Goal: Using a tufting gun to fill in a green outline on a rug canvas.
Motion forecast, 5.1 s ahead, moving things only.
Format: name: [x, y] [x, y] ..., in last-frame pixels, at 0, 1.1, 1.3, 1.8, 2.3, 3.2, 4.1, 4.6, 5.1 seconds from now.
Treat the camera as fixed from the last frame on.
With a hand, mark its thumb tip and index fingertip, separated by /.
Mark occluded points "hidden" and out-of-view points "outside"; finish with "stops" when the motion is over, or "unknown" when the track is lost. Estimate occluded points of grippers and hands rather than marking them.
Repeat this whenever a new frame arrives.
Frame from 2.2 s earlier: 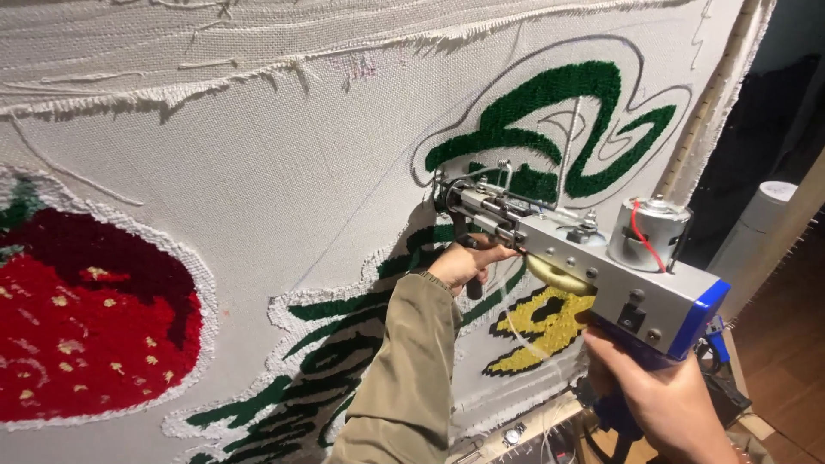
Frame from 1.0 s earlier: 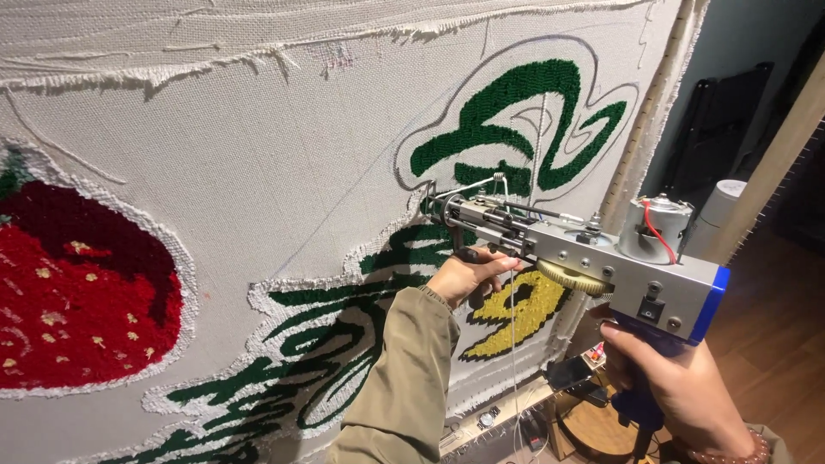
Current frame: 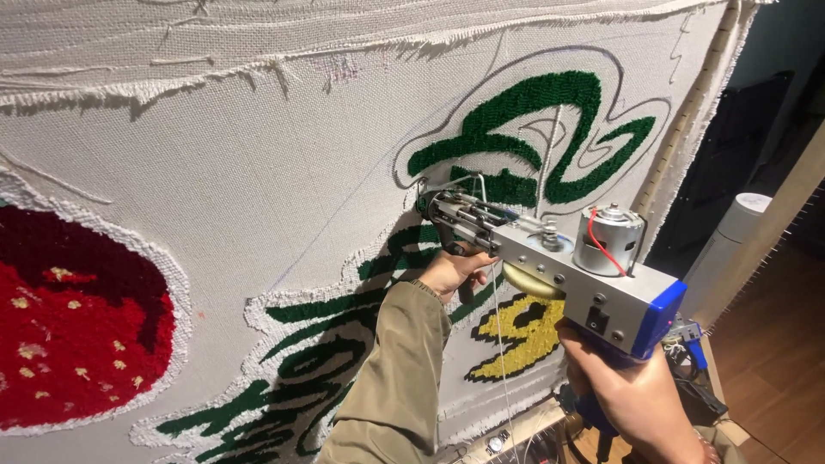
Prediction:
silver and blue tufting gun: [554, 264] [645, 301] [654, 303] [626, 299] [607, 286] [559, 270] [566, 267] [613, 291] [636, 309]
left hand: [496, 258]/[488, 270] [544, 296]/[544, 289] [547, 296]/[552, 295] [536, 302]/[539, 298] [529, 299]/[529, 295] [502, 266]/[498, 272] [499, 256]/[497, 257] [524, 281]/[534, 280] [543, 298]/[546, 302]
right hand: [569, 341]/[574, 332] [662, 385]/[678, 408] [671, 389]/[698, 412] [649, 381]/[660, 391] [627, 365]/[642, 381] [572, 348]/[572, 333] [567, 342]/[573, 347] [633, 374]/[634, 365] [658, 396]/[662, 398]

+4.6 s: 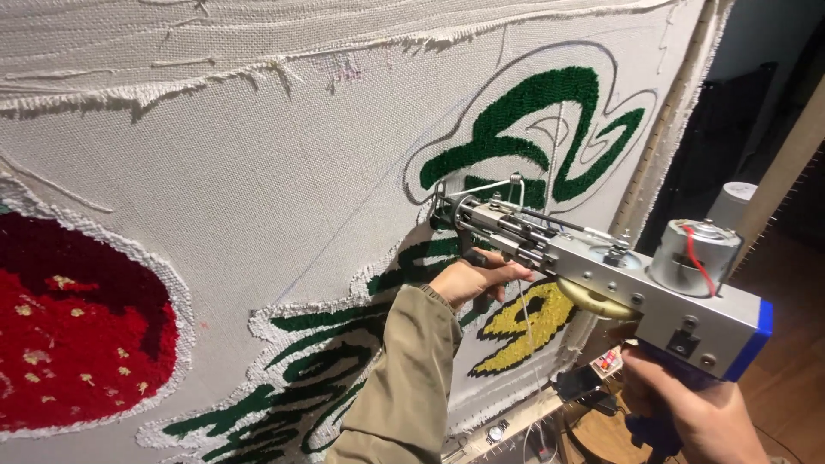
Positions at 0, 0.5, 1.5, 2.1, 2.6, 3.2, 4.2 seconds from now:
silver and blue tufting gun: [608, 280] [632, 297] [585, 267] [566, 260] [576, 260] [661, 289] [594, 276]
left hand: [522, 272]/[531, 271] [541, 288]/[544, 293] [516, 269]/[521, 271] [499, 251]/[504, 250] [505, 253]/[504, 256] [552, 287]/[556, 277] [525, 275]/[528, 278]
right hand: [629, 361]/[630, 352] [654, 380]/[658, 383] [602, 344]/[606, 346] [579, 327]/[574, 317] [588, 331]/[589, 324] [674, 367]/[689, 369] [611, 351]/[604, 333]

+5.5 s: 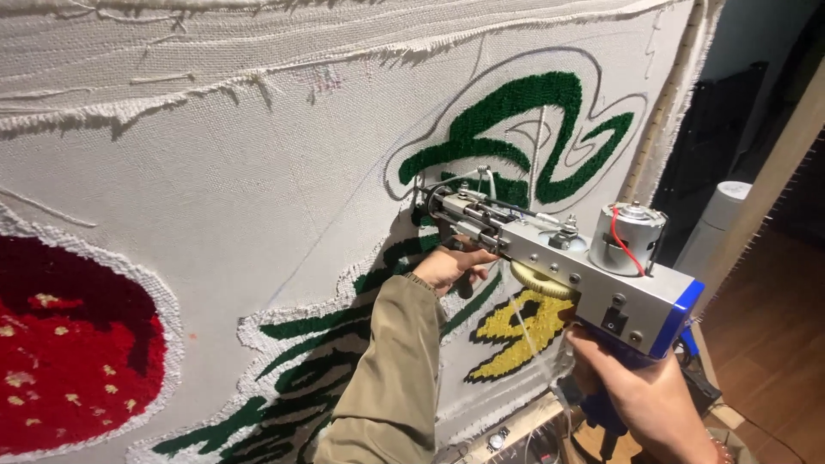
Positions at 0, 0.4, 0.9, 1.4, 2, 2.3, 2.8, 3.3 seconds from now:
silver and blue tufting gun: [565, 267] [555, 269] [549, 258] [572, 257] [670, 304] [679, 312] [665, 315] [469, 317]
left hand: [496, 256]/[492, 263] [489, 254]/[486, 264] [481, 243]/[481, 247] [496, 240]/[500, 230] [560, 286]/[520, 293] [563, 309]/[569, 305] [556, 331]/[560, 335] [398, 374]/[395, 362]
right hand: [574, 335]/[575, 327] [567, 345]/[569, 327] [556, 329]/[551, 327] [572, 332]/[586, 367] [692, 390]/[703, 396] [705, 392]/[721, 420] [730, 385]/[696, 383] [584, 306]/[509, 280]

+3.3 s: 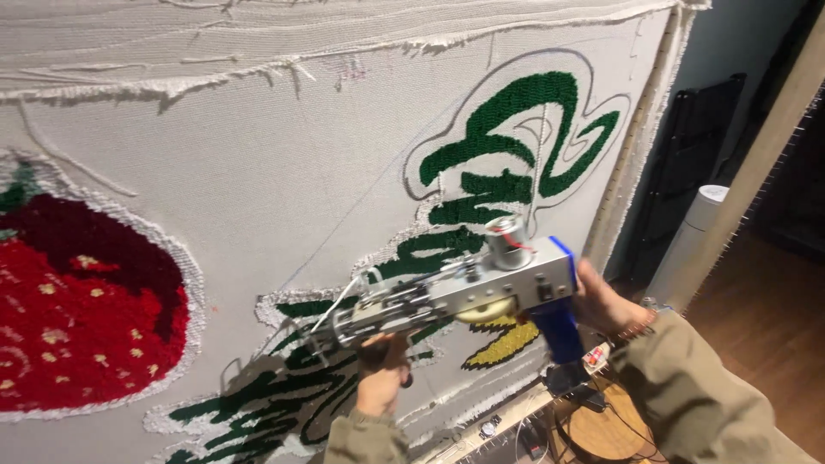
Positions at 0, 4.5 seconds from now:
silver and blue tufting gun: [474, 291] [443, 380]
left hand: [404, 349]/[401, 338] [376, 396]/[389, 390]
right hand: [582, 268]/[513, 253] [431, 379]/[434, 372]

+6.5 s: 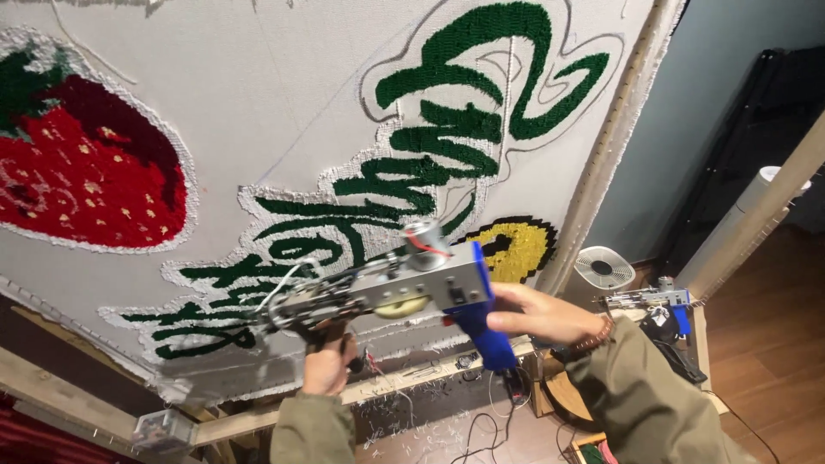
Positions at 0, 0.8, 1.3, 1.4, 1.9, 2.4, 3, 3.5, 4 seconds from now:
silver and blue tufting gun: [397, 286] [491, 256] [505, 242] [508, 240] [518, 232] [520, 233] [506, 242] [520, 236] [531, 202]
left hand: [341, 325]/[347, 328] [414, 279]/[424, 272] [431, 250]/[440, 255] [433, 251]/[442, 251] [442, 243]/[452, 243] [441, 247]/[452, 242] [445, 241]/[451, 247] [459, 226]/[454, 224] [468, 193]/[462, 193]
right hand: [490, 320]/[464, 290] [512, 292]/[519, 300] [524, 280]/[528, 287] [526, 279]/[533, 282] [531, 271]/[537, 271] [531, 273]/[538, 272] [522, 291]/[522, 305] [520, 288]/[527, 298] [520, 254]/[526, 258]

